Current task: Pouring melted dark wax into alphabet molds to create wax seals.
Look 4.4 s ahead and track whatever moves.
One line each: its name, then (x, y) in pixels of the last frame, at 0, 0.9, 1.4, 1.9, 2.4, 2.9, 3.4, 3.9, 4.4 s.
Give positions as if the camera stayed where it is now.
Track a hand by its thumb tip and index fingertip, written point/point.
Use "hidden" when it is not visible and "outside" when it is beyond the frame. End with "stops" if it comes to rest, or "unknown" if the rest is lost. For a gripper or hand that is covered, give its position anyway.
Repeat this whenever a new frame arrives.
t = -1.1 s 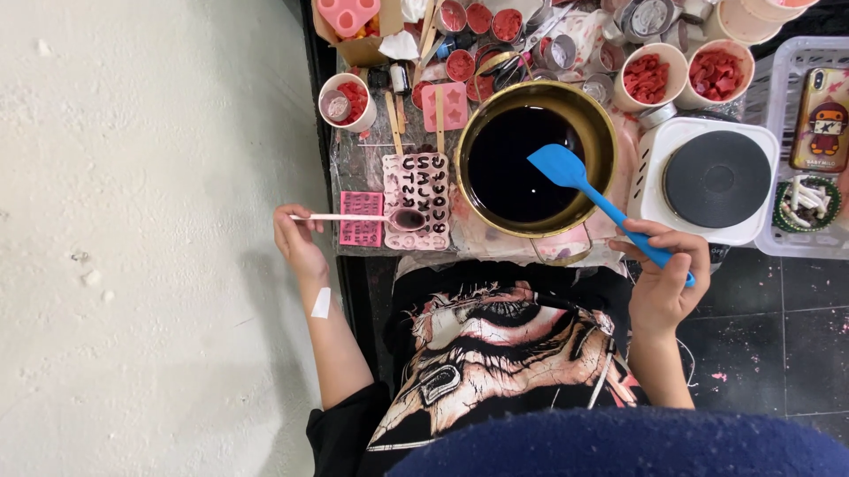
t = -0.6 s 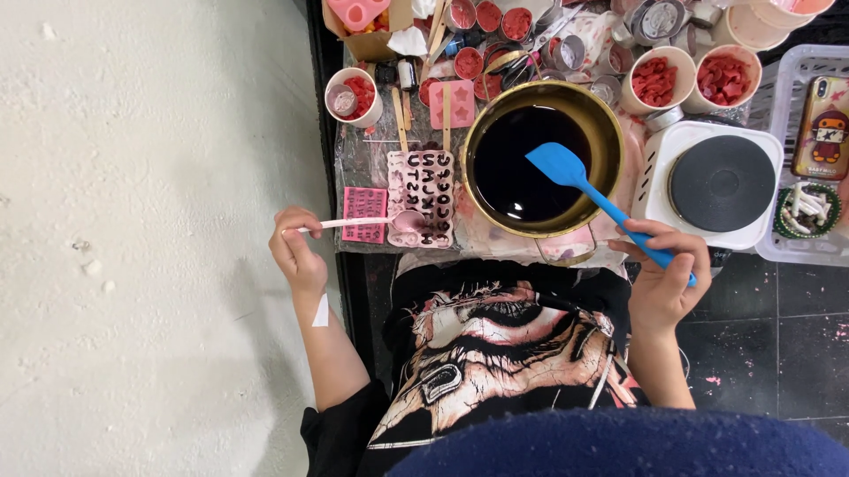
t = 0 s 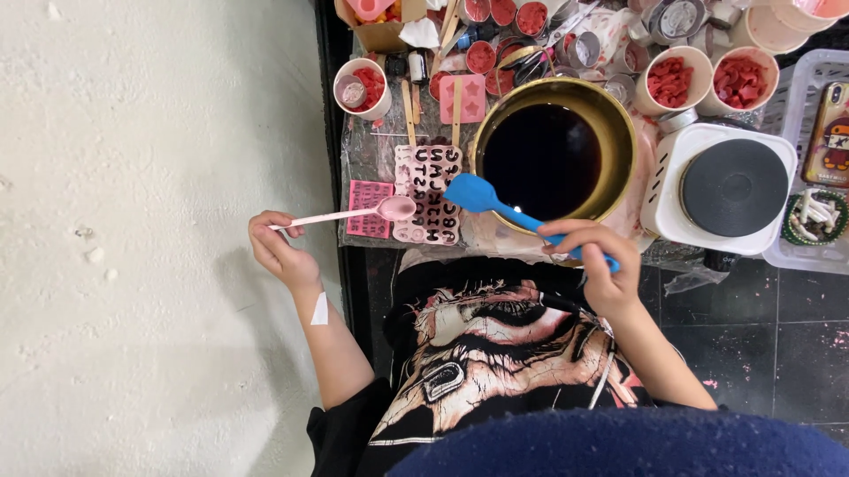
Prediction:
pink long-handled spoon: (348, 215) (338, 215) (337, 219) (320, 224) (332, 224) (332, 226) (338, 225) (337, 226) (332, 228)
blue silicone spatula: (523, 220) (450, 245) (481, 207) (383, 217) (370, 189) (352, 202) (373, 182) (383, 184) (349, 199)
left hand: (255, 230)/(285, 223) (250, 231)/(280, 226) (249, 237)/(281, 231) (247, 243)/(277, 236) (252, 246)/(280, 238) (256, 246)/(283, 240) (261, 246)/(287, 238) (259, 248)/(286, 240) (256, 252)/(283, 243)
right hand: (588, 241)/(562, 250) (451, 326)/(462, 286) (485, 187)/(496, 184) (328, 244)/(340, 223) (308, 196)/(338, 184) (292, 207)/(314, 192) (318, 186)/(342, 176) (333, 188)/(357, 178) (290, 207)/(313, 192)

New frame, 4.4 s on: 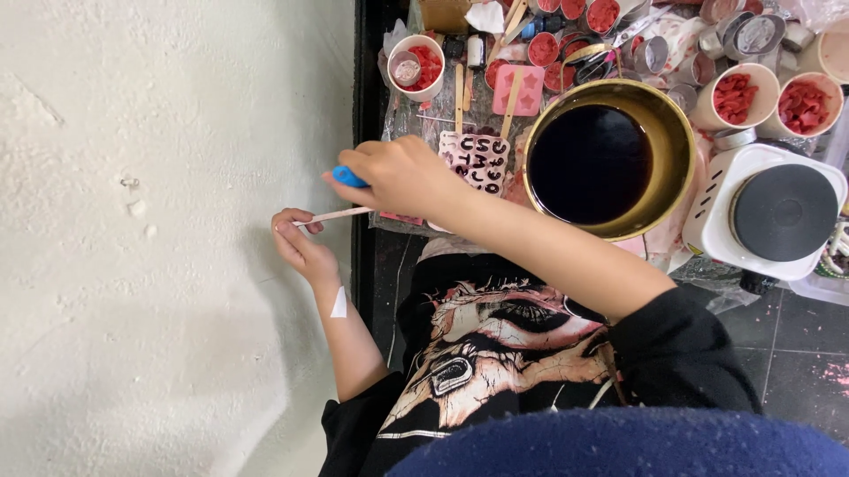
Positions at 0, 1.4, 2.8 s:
pink long-handled spoon: (358, 211) (336, 215) (351, 211)
blue silicone spatula: (391, 183) (400, 209) (410, 214)
right hand: (331, 183)/(355, 171) (351, 218)/(365, 201) (367, 219)/(380, 204)

